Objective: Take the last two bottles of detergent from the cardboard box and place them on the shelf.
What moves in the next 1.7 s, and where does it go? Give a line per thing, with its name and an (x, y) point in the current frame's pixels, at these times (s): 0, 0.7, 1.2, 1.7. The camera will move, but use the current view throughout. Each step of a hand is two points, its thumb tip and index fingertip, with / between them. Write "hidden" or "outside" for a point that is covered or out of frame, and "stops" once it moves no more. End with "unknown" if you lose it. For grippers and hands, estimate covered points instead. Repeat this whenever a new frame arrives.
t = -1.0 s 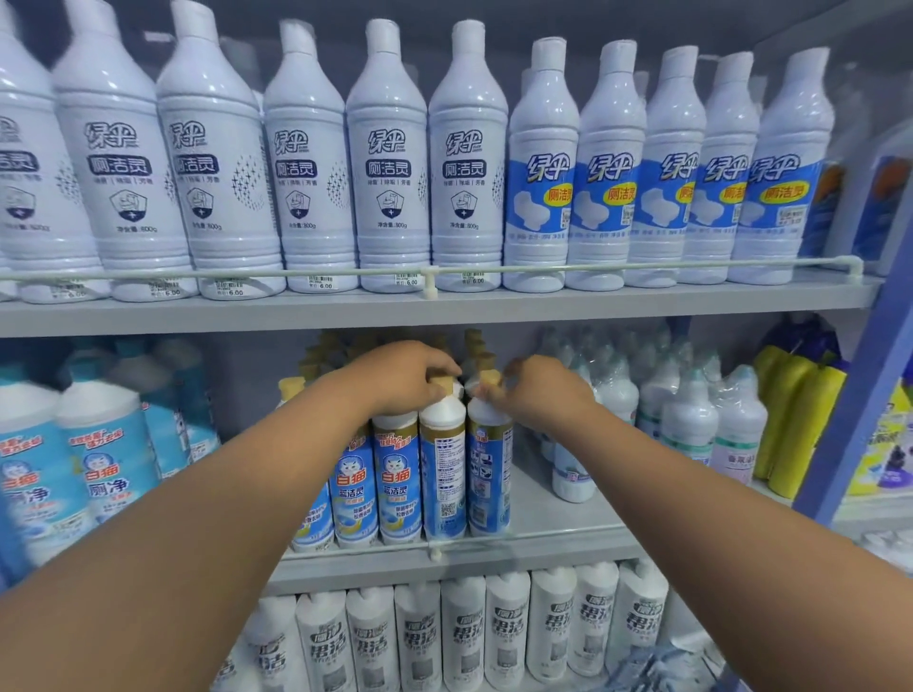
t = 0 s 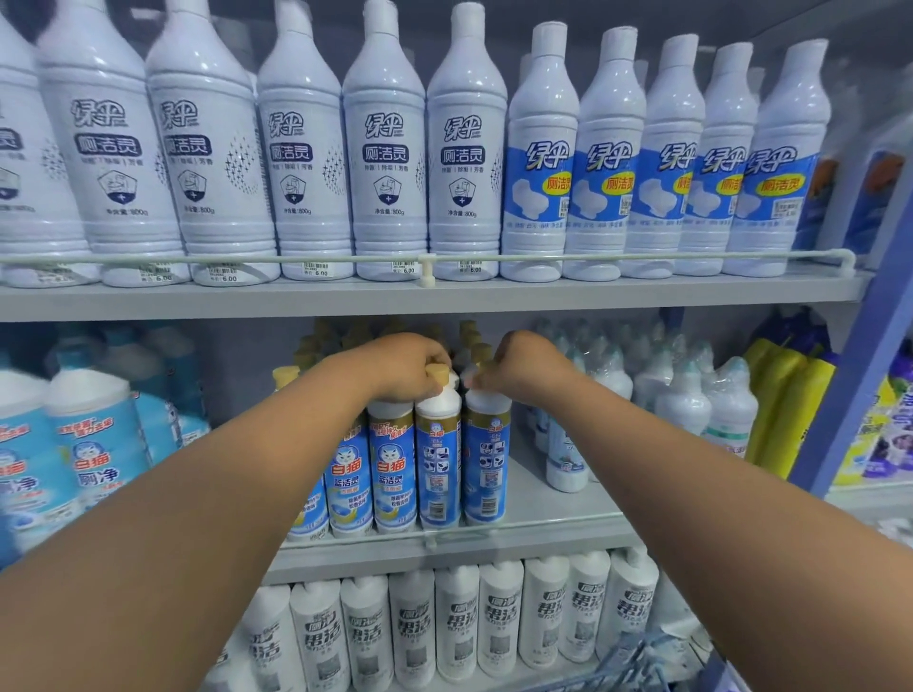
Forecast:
left hand: (440, 386)/(448, 367) (452, 393)/(449, 373) (468, 391)/(438, 373) (343, 388)/(322, 354)
right hand: (466, 381)/(500, 377) (470, 391)/(499, 385) (475, 395)/(495, 377) (484, 401)/(499, 387)

